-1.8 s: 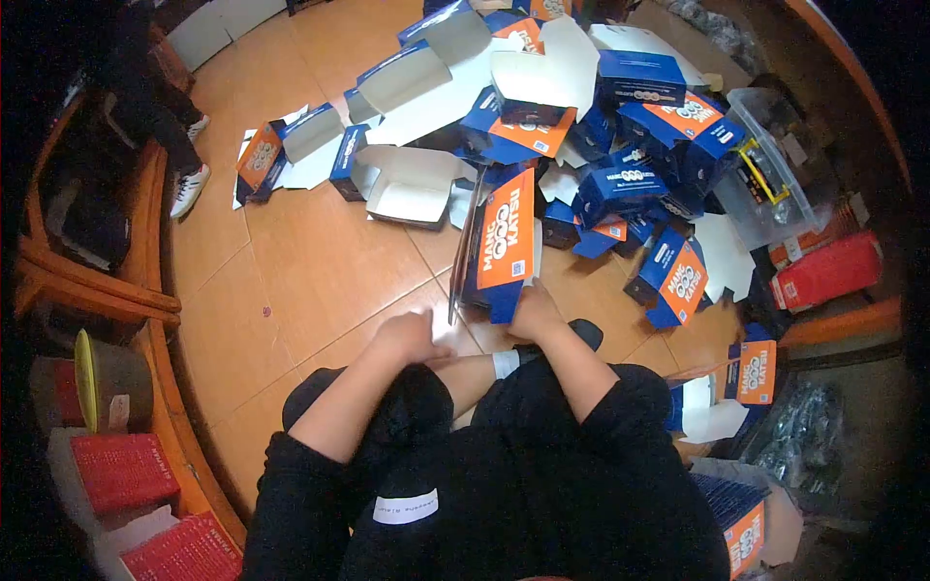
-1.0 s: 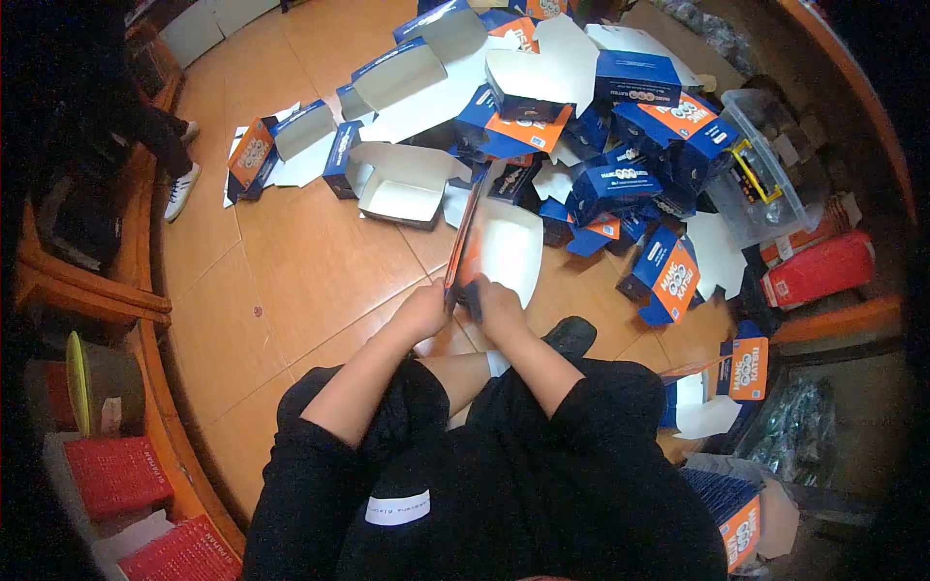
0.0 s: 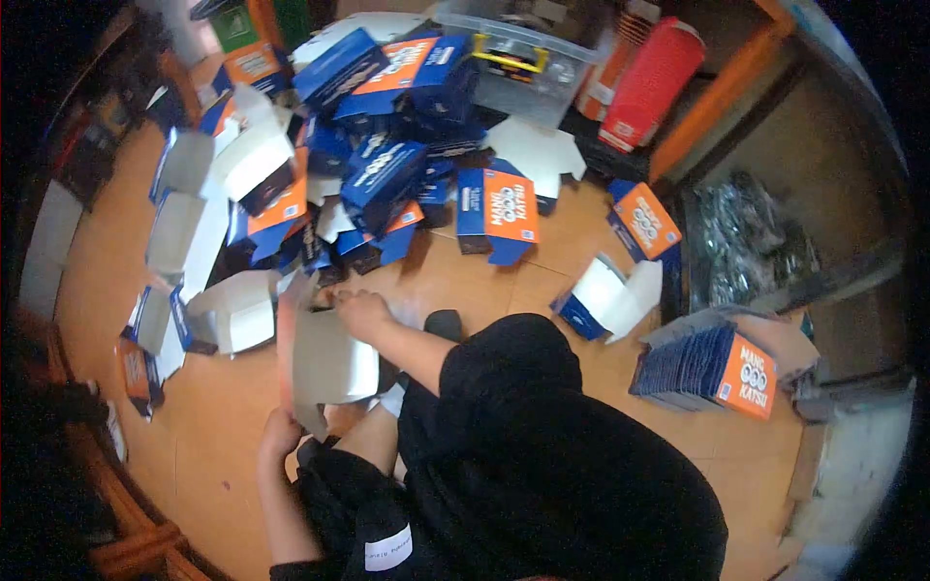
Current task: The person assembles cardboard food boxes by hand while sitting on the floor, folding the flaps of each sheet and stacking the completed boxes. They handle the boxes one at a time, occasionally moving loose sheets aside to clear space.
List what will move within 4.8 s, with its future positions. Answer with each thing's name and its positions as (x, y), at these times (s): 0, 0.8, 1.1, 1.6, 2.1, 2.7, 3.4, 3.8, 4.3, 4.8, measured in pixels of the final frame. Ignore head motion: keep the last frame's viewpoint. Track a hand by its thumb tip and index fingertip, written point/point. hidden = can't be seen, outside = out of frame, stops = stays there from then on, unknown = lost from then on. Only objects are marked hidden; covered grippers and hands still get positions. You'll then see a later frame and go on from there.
stack of nested open food boxes: (331, 353) (312, 361) (327, 356) (327, 357) (305, 364) (322, 348) (306, 358) (315, 344) (306, 348) (303, 350)
blue and orange food box: (596, 298) (590, 301) (602, 291) (335, 242) (326, 356) (314, 338) (308, 335) (317, 337) (307, 344) (305, 349)
left hand: (308, 419)/(309, 414) (366, 429)/(361, 396) (356, 408)/(361, 403) (351, 396)/(355, 398) (352, 378)/(355, 375) (359, 390)/(358, 383) (356, 396)/(357, 388) (369, 438)/(354, 423) (341, 428)/(299, 392) (285, 415)/(284, 411)
right hand: (348, 311)/(340, 296) (592, 313)/(607, 276) (621, 295)/(618, 270) (442, 304)/(439, 291) (345, 335)/(329, 326) (342, 389)/(316, 379) (351, 375)/(337, 374) (366, 374)/(354, 372) (330, 407)/(328, 400) (445, 249)/(445, 229)

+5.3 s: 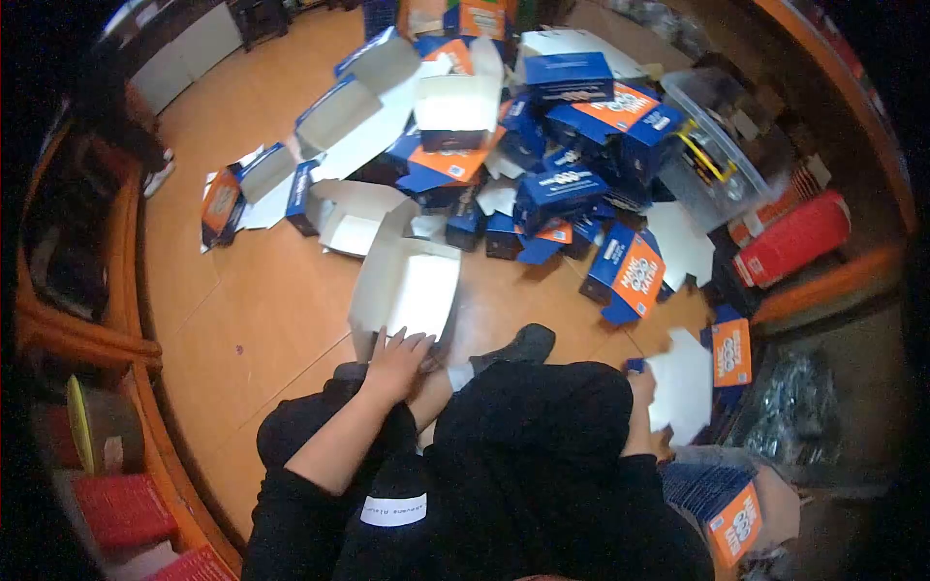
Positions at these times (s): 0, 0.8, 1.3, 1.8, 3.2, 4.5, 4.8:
stack of nested open food boxes: (407, 290) (379, 308) (390, 310) (393, 296) (408, 288) (436, 287) (434, 285)
blue and orange food box: (673, 385) (393, 268) (402, 272) (399, 269) (410, 283) (438, 286) (436, 285)
left hand: (415, 364)/(429, 338) (425, 335)/(424, 320) (425, 352)/(427, 344) (420, 347)/(418, 344) (382, 342)/(359, 296) (384, 349)/(380, 309) (379, 351)/(380, 316)
right hand: (633, 367)/(641, 364) (440, 324)/(427, 317) (424, 332)/(419, 311) (424, 329)/(419, 319) (448, 337)/(444, 327) (442, 330)/(427, 305) (597, 297)/(594, 300)

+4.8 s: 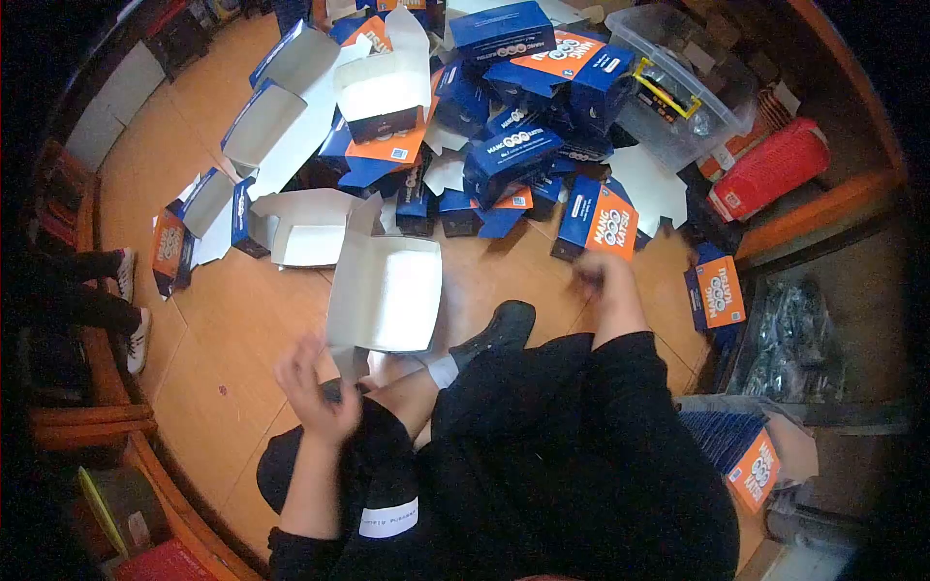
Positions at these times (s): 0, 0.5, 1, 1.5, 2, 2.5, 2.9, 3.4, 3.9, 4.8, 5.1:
stack of nested open food boxes: (389, 295) (378, 295) (355, 300) (380, 293) (374, 291) (375, 287) (376, 287) (385, 284) (403, 295) (399, 286) (379, 290)
blue and orange food box: (599, 222) (595, 214) (403, 246) (380, 276) (368, 277) (367, 277) (367, 281) (377, 285) (399, 294) (394, 286) (369, 294)
blue and orange food box: (513, 160) (513, 160) (513, 160) (513, 160) (513, 160) (513, 160) (513, 160) (513, 160) (513, 160) (498, 138) (422, 259)
left hand: (348, 378)/(338, 344) (383, 363)/(392, 348) (397, 348)/(401, 336) (398, 357)/(402, 345) (397, 354)/(402, 336) (412, 354)/(412, 340) (364, 371)/(310, 337) (365, 370)/(345, 328) (366, 373)/(356, 324) (429, 389)/(444, 360) (408, 359)/(410, 337)
right hand: (571, 260)/(569, 262) (573, 236)/(593, 222) (471, 334)/(453, 297) (406, 328)/(386, 305) (413, 321)/(409, 317) (424, 326)/(409, 321) (390, 342)/(378, 322) (381, 344)/(375, 340) (406, 298)/(389, 269) (500, 193)/(504, 188) (482, 280)/(484, 261)

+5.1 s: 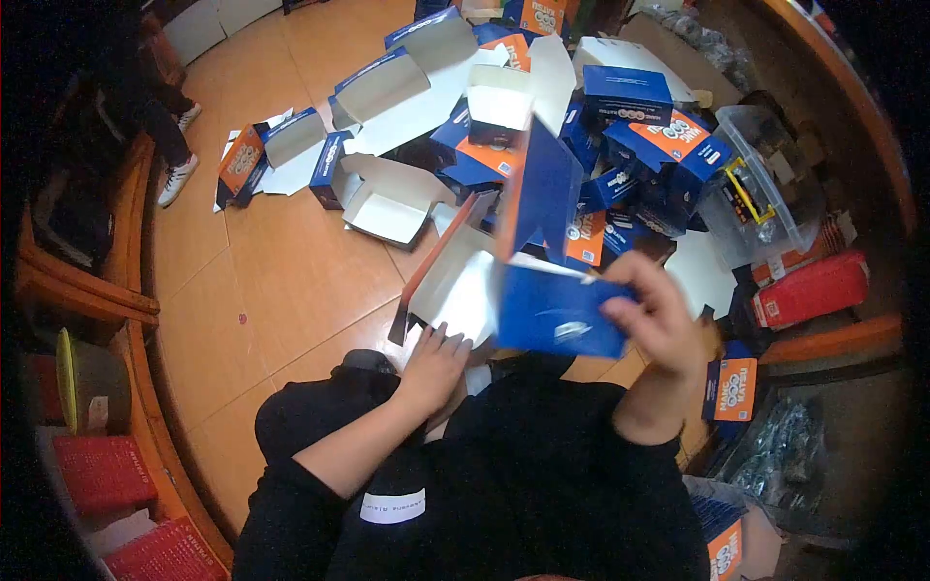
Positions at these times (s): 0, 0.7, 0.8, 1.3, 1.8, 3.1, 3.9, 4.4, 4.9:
stack of nested open food boxes: (453, 283) (435, 317) (441, 305) (446, 303) (442, 305) (461, 273) (464, 267) (459, 271) (467, 276)
blue and orange food box: (552, 269) (444, 279) (448, 268) (451, 275) (448, 280) (463, 270) (464, 265) (459, 270) (470, 275)
left hand: (461, 356)/(469, 336) (457, 359)/(455, 357) (458, 358)/(455, 356) (454, 361)/(457, 355) (454, 365)/(454, 360) (435, 351)/(392, 307) (413, 341)/(411, 306) (416, 340)/(416, 317) (415, 346)/(411, 308)
right hand: (595, 304)/(596, 290) (452, 340)/(455, 326) (454, 335)/(455, 323) (467, 341)/(465, 327) (469, 341)/(462, 331) (475, 334)/(476, 323) (440, 322)/(438, 315) (439, 336)/(436, 318) (466, 342)/(450, 303)

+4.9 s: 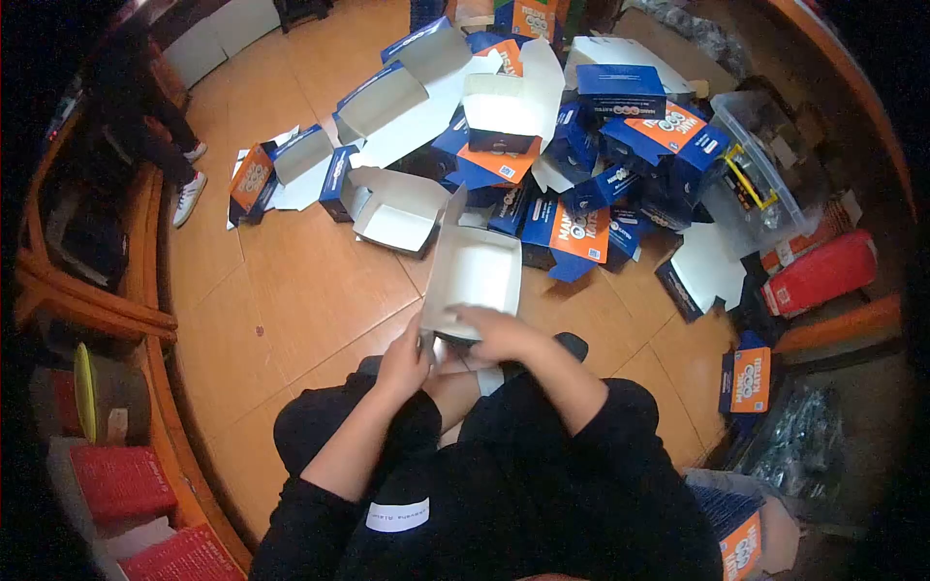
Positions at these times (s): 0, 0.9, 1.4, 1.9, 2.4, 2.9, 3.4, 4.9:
stack of nested open food boxes: (474, 279) (452, 291) (458, 293) (456, 325) (444, 320) (459, 287) (442, 292) (459, 289)
blue and orange food box: (568, 232) (584, 228) (578, 241) (451, 302) (451, 290) (462, 268) (454, 263) (470, 272)
left hand: (426, 349)/(421, 312) (462, 360)/(472, 335) (470, 342)/(472, 337) (476, 337)/(482, 329) (478, 341)/(484, 335) (458, 349)/(462, 346) (455, 344)/(463, 333) (448, 376)/(408, 314)
right hand: (476, 343)/(459, 306) (544, 253)/(576, 235) (589, 332)/(583, 272) (453, 403)/(412, 381) (456, 365)/(415, 354) (480, 336)/(478, 315) (481, 322)/(472, 306) (470, 340)/(469, 310)

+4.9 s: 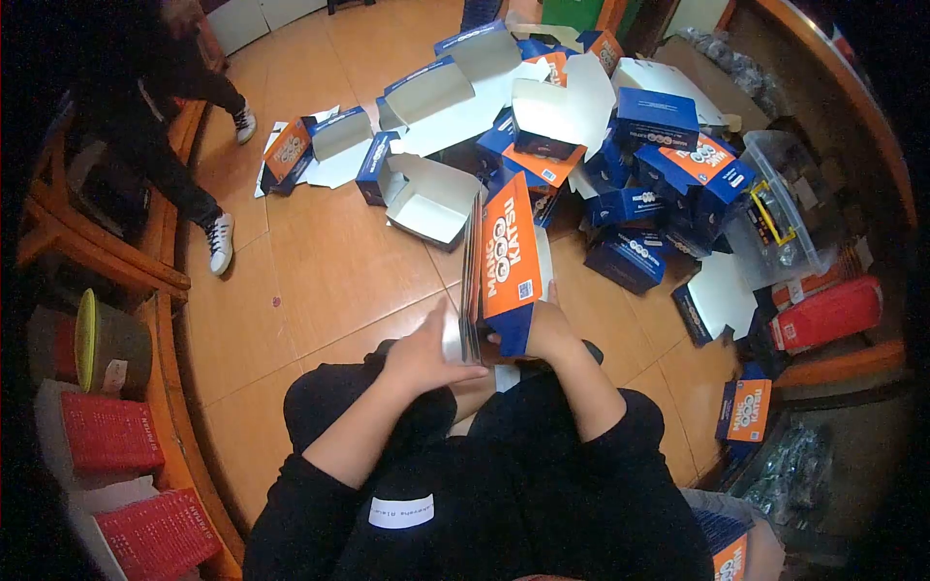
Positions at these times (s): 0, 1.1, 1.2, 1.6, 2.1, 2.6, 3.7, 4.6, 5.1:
stack of nested open food boxes: (501, 279) (519, 270) (525, 271) (509, 270) (521, 261) (501, 280) (487, 292) (506, 284) (510, 281)
blue and orange food box: (626, 257) (626, 257) (626, 257) (626, 257) (636, 256) (631, 268) (498, 264) (512, 268) (517, 265)
left hand: (473, 364)/(441, 300) (460, 349)/(462, 321) (460, 349)/(464, 321) (431, 329)/(443, 311) (471, 365)/(489, 329) (482, 353)/(503, 333) (484, 349)/(488, 344) (498, 348)/(501, 339) (488, 360)/(492, 351)
right hand: (497, 333)/(499, 304) (479, 340)/(483, 316) (482, 344)/(484, 316) (520, 248)/(523, 215) (600, 240)/(611, 234) (618, 273)/(618, 269) (502, 336)/(508, 317) (516, 341)/(511, 330) (517, 337)/(511, 323)

